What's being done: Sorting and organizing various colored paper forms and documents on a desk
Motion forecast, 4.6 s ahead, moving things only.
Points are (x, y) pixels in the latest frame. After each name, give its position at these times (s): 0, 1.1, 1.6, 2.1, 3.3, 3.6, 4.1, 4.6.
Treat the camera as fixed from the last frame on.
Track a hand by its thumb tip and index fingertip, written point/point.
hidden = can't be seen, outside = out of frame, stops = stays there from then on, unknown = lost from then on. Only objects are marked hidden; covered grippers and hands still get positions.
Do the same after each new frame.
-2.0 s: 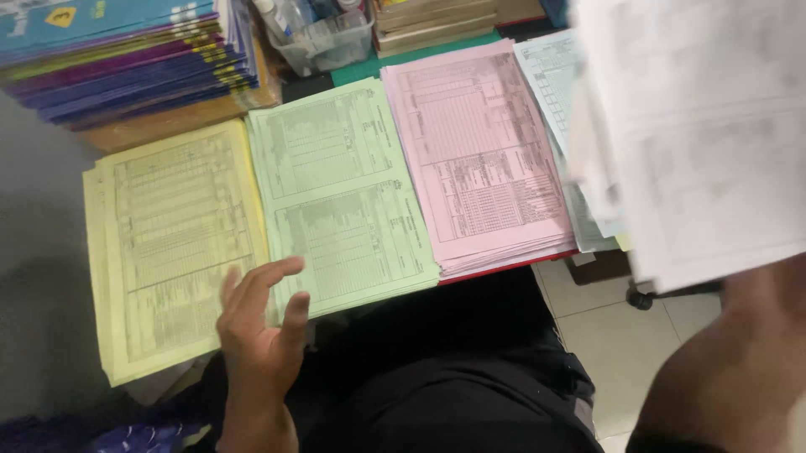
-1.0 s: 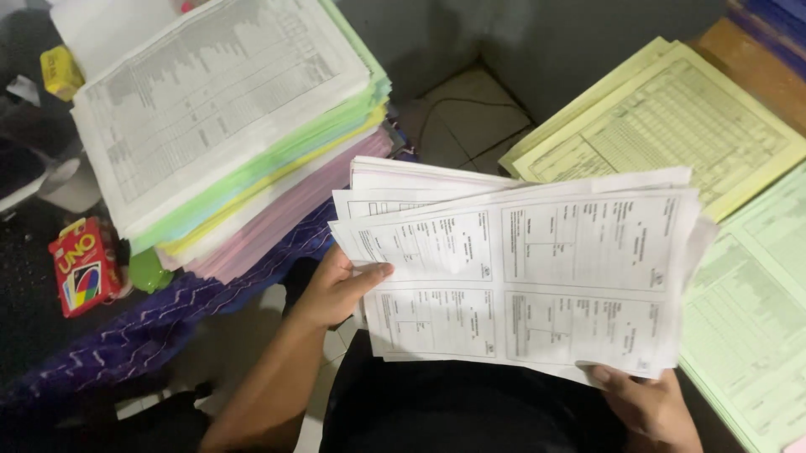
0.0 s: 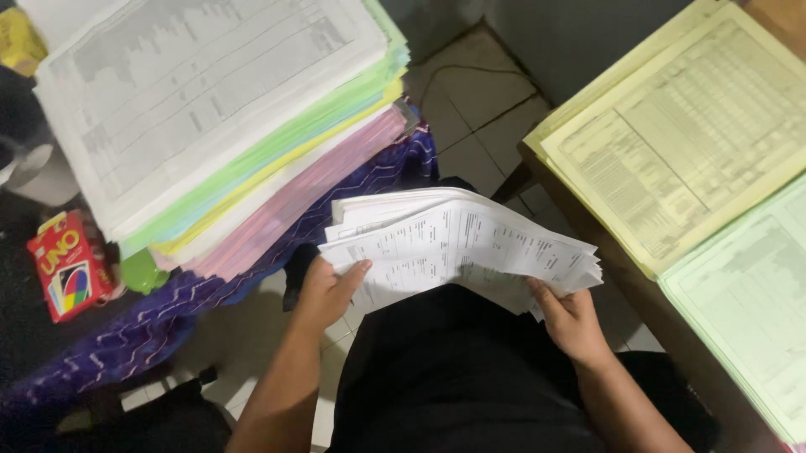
stack of white printed forms: (460, 245) outside outside (750, 292) (254, 60) (250, 66) (227, 72) (227, 72)
left hand: (368, 264)/(371, 253) outside outside (600, 212)/(620, 147) (42, 94)/outside (38, 100)/outside (299, 120)/(282, 82) (334, 110)/(296, 43)
right hand: (533, 281)/(531, 262) outside outside unknown

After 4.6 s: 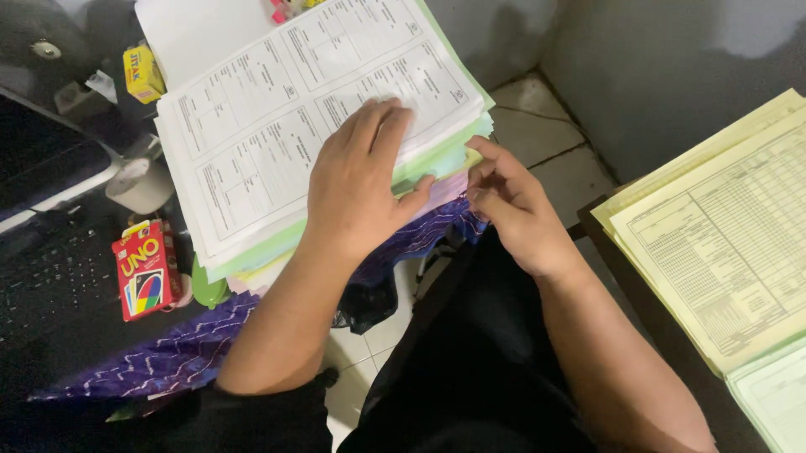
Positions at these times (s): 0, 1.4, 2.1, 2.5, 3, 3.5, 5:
left hand: (427, 173)/(409, 115) (423, 128)/(401, 96) (403, 128)/(425, 87) (434, 156)/(429, 144) (555, 219)/(563, 234) outside outside
right hand: (475, 194)/(466, 145) (446, 208)/(447, 143) (419, 158)/(419, 146) (440, 186)/(438, 156) (697, 431)/(673, 389) outside outside

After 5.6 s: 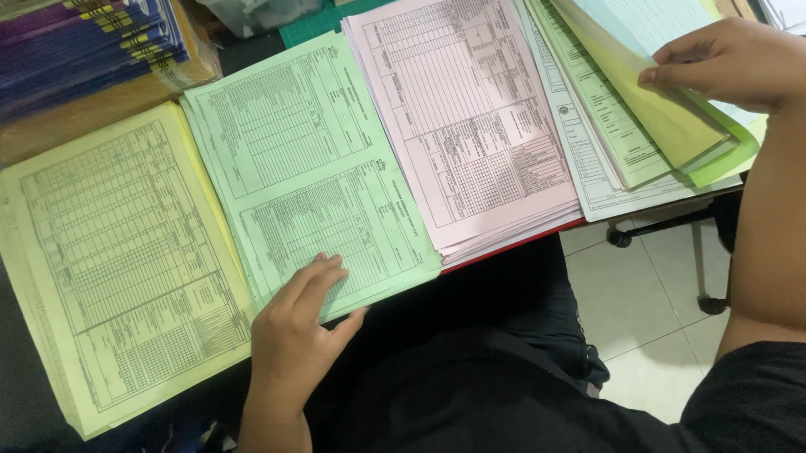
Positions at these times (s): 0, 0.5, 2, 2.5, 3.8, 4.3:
light blue form sheet: (657, 28) (654, 25) (646, 31) (637, 32) stops
right hand: (637, 74)/(653, 76) (643, 75)/(645, 76) (635, 87)/(635, 90) (618, 95)/(623, 86) stops

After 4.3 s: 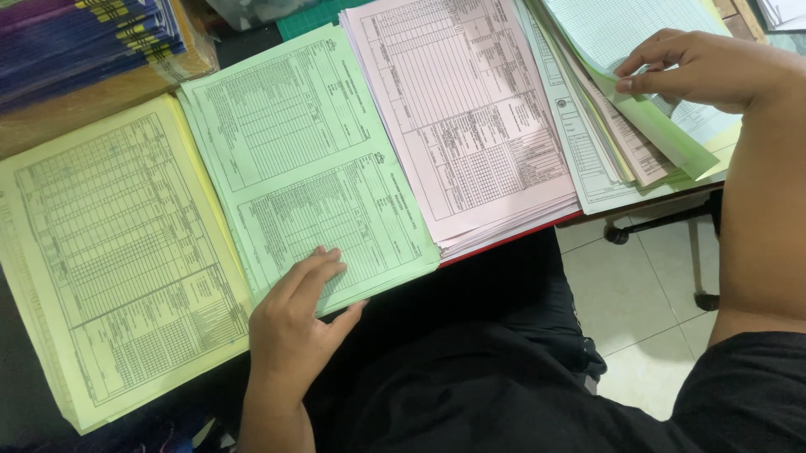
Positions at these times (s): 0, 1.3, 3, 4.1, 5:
light blue form sheet: (632, 25) (654, 27) (555, 47) (349, 214) (388, 134)
left hand: (363, 302)/(345, 271) (365, 303)/(345, 270) (367, 305)/(343, 272) (303, 311)/(279, 258) (319, 277)/(305, 242)
right hand: (617, 85)/(618, 83) (624, 85)/(640, 88) (605, 172)/(592, 156) (339, 337)/(320, 332) (432, 243)/(414, 232)

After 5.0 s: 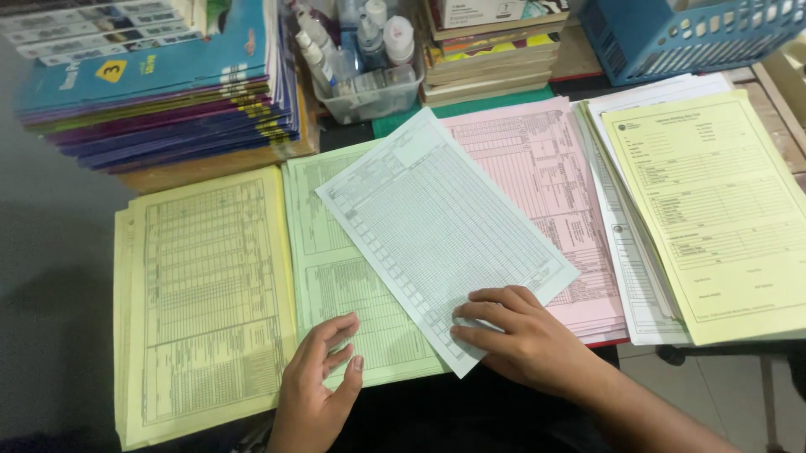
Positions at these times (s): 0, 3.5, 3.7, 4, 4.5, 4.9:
left hand: (360, 359)/(354, 320) (359, 344)/(353, 330) (374, 340)/(359, 318) (386, 319)/(374, 304) (435, 320)/(419, 295) (439, 319)/(419, 292)

